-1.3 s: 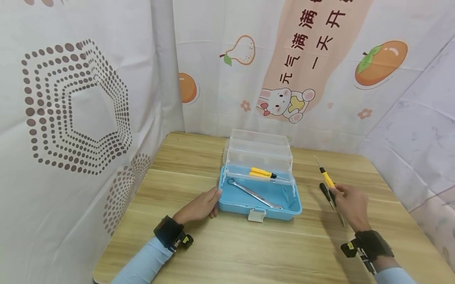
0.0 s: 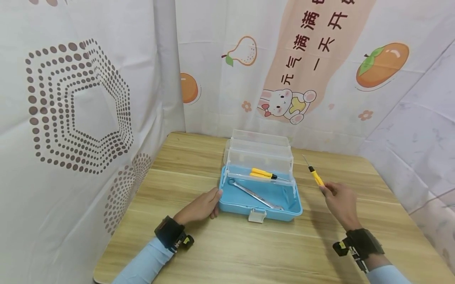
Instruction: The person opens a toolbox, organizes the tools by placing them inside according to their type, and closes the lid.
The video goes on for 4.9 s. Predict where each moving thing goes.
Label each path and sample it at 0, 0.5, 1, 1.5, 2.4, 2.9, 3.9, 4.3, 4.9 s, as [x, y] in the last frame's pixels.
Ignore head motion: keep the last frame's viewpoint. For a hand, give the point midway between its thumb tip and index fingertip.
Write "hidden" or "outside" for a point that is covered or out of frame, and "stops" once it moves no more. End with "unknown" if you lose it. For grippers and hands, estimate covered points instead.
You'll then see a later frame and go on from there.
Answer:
yellow-handled screwdriver: [314, 173] [306, 171] [299, 170] [290, 168] [278, 168] [274, 171] stops
right hand: [328, 187] [320, 184] [315, 181] [307, 178] [297, 176] [292, 176] [350, 222] [354, 227] [350, 225]

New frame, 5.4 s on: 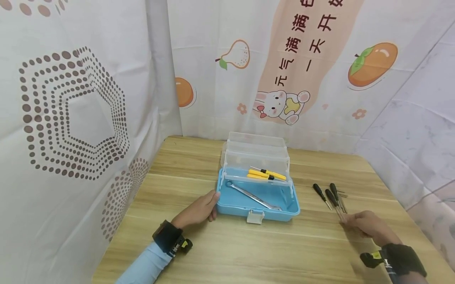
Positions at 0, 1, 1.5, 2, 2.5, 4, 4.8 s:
long black-handled screwdriver: [336, 204] [335, 185] [333, 182] [332, 181] [332, 180] [320, 172] [312, 166]
right hand: [349, 224] [353, 204] [352, 201] [350, 200] [349, 199] [336, 187] [328, 179]

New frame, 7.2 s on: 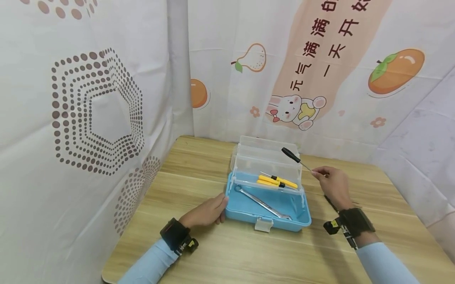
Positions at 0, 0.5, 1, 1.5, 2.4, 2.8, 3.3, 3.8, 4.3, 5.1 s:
long black-handled screwdriver: [299, 162] [294, 160] [288, 160] [283, 158] [275, 161] stops
short black-handled screwdriver: [332, 205] [332, 205] [332, 205] [332, 205] [332, 205] [332, 205] [332, 205] [334, 208] [337, 207] [335, 194]
right hand: [319, 172] [314, 170] [309, 167] [304, 165] [300, 164] [329, 179] [352, 216] [346, 221] [350, 218] [349, 205]

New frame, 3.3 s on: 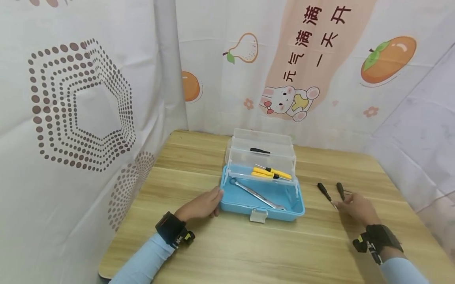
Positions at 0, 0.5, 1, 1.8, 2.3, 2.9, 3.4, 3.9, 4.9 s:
short black-handled screwdriver: [328, 197] [327, 198] [330, 197] [329, 185] [329, 181] [329, 179] [330, 179] [329, 177] [327, 172]
right hand: [345, 206] [340, 211] [343, 208] [343, 195] [343, 192] [342, 188] [343, 188] [342, 186] [340, 182]

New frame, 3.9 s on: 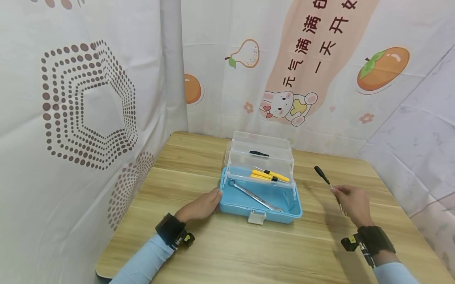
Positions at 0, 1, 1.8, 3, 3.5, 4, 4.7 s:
short black-handled screwdriver: [326, 180] [324, 175] [319, 171] [309, 163] [304, 160] [296, 157] [286, 154]
right hand: [339, 189] [337, 185] [332, 180] [322, 172] [316, 167] [309, 164] [300, 159]

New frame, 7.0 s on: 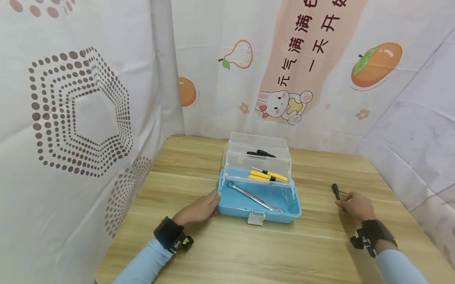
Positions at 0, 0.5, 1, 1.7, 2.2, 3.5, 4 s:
short black-handled screwdriver: [338, 197] [333, 198] [335, 197] [335, 184] [333, 179] [324, 171] [320, 168]
right hand: [347, 204] [346, 210] [347, 209] [347, 194] [344, 189] [336, 180] [331, 176]

